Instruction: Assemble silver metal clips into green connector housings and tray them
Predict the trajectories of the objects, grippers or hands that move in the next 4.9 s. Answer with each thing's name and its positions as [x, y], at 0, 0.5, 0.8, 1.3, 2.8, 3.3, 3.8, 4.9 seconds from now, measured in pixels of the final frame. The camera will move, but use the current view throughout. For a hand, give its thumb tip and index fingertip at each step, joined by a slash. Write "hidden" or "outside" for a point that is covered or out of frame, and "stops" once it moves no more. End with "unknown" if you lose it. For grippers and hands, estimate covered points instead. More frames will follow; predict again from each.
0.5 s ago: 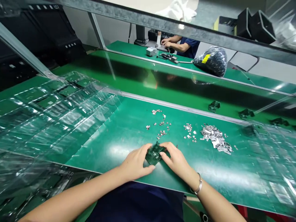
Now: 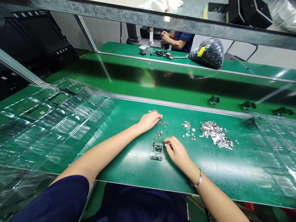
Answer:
green connector housing: [157, 151] [157, 151] [157, 151] [157, 151] [150, 159] [148, 156] stops
left hand: [158, 120]/[160, 122] [150, 125]/[152, 126] [149, 163]/[148, 162] [153, 167]/[152, 161] [154, 155]/[157, 151] [150, 157]/[151, 145] [141, 156]/[141, 141] [140, 153]/[143, 143]
right hand: [167, 146]/[162, 144] [172, 145]/[169, 143] [151, 165]/[149, 166] [157, 167]/[157, 172] [157, 156]/[157, 159] [170, 132]/[169, 133] [189, 134]/[187, 135] [183, 134]/[183, 136]

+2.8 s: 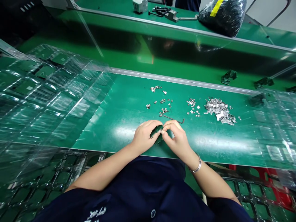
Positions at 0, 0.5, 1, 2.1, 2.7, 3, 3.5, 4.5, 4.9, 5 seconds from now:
green connector housing: [157, 133] [155, 130] [155, 130] [155, 130] [155, 130] [155, 130] [153, 132] [154, 132] [151, 138] [152, 138]
left hand: [160, 130]/[163, 126] [156, 132]/[156, 121] [147, 131]/[146, 118] [146, 128]/[148, 119] [164, 145]/[159, 149] [154, 147]/[154, 150] [154, 136]/[158, 124] [154, 139]/[157, 125] [152, 130]/[150, 134] [152, 129]/[149, 134]
right hand: [164, 131]/[163, 133] [176, 109]/[175, 110] [194, 112]/[191, 113] [188, 112]/[187, 113] [162, 146]/[157, 147] [158, 148]/[159, 150] [160, 128]/[160, 132] [161, 127]/[160, 129] [156, 130]/[156, 133] [156, 130]/[155, 134]

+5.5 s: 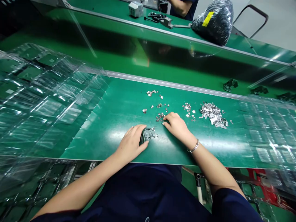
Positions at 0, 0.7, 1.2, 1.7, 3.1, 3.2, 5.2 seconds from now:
green connector housing: [148, 134] [149, 133] [148, 134] [151, 136] [152, 138] [152, 138] [213, 80]
dark L-shaped hex key: [163, 121] [156, 127] [159, 127] [167, 124] stops
left hand: [146, 140]/[147, 127] [145, 140]/[147, 124] [146, 141]/[144, 129] [147, 143]/[148, 126] [148, 134]/[153, 129] [148, 134]/[153, 129] [46, 117]/[71, 110]
right hand: [164, 123]/[163, 123] [158, 130]/[157, 133] [157, 130]/[156, 129] [179, 127]/[174, 127] [154, 131]/[152, 133] [154, 131]/[152, 133] [169, 123]/[164, 110]

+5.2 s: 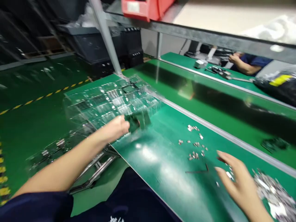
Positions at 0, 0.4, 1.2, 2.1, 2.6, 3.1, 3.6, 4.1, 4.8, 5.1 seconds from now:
green connector housing: [138, 121] [184, 185] [181, 180] [181, 180] [177, 182] [177, 183] [178, 178] [180, 175] stops
left hand: [133, 123]/[140, 121] [180, 148]/[178, 151] [192, 132]/[190, 133] [177, 206]/[182, 198] [174, 185]/[183, 172] [174, 187]/[182, 175] [180, 174]/[185, 171] [178, 176]/[183, 166] [179, 169]/[179, 170] [179, 167]/[179, 163]
right hand: [208, 175]/[208, 158] [180, 196]/[179, 168] [204, 176]/[202, 163] [186, 205]/[187, 209] [186, 183]/[184, 185] [186, 182]/[185, 185] [186, 179]/[185, 182] [186, 175]/[184, 170] [183, 172]/[179, 169] [202, 170]/[199, 169]

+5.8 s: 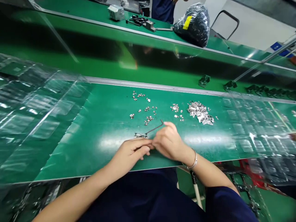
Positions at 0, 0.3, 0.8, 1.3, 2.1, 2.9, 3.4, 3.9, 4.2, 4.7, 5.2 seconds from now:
green connector housing: [141, 136] [141, 136] [139, 141] [139, 143] [138, 153] [135, 139] [137, 138] [134, 138] [136, 139] [139, 145] [139, 145]
dark L-shaped hex key: [155, 128] [155, 128] [155, 128] [155, 128] [155, 128] [144, 132] [143, 133] [145, 130] [155, 128] stops
left hand: [146, 147]/[150, 150] [146, 156]/[144, 159] [140, 147]/[142, 132] [139, 148]/[142, 136] [136, 143]/[135, 148] [133, 145]/[131, 130] [133, 146]/[132, 131] [133, 146]/[129, 132] [135, 149]/[130, 130] [136, 152]/[138, 134] [129, 147]/[133, 132]
right hand: [157, 139]/[155, 141] [147, 153]/[147, 155] [148, 140]/[149, 143] [145, 139]/[146, 141] [142, 143]/[141, 144] [150, 130]/[148, 132] [148, 135]/[146, 137] [147, 133]/[144, 132] [140, 147]/[139, 147] [197, 117]/[194, 114] [197, 117]/[195, 117]

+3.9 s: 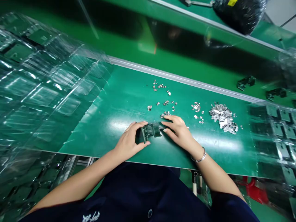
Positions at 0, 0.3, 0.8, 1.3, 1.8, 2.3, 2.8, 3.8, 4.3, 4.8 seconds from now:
green connector housing: [150, 132] [154, 134] [154, 140] [155, 141] [155, 139] [155, 138] [156, 138] hidden hidden [231, 77]
green connector housing: hidden hidden hidden hidden hidden hidden hidden hidden [1, 40] [46, 96]
dark L-shaped hex key: [163, 126] [175, 127] stops
left hand: [147, 139]/[146, 124] [149, 142]/[149, 123] [150, 145]/[156, 129] [145, 141]/[151, 127] [167, 147]/[166, 145] [151, 135]/[157, 129] [155, 131]/[157, 130] [89, 123]/[96, 122] [1, 54]/[25, 57] outside/[58, 80]
right hand: [163, 129]/[160, 127] [156, 143]/[155, 142] [220, 122]/[217, 118] [219, 121]/[216, 121] [179, 147]/[178, 150] [160, 134]/[159, 136] [158, 134]/[158, 135] unknown

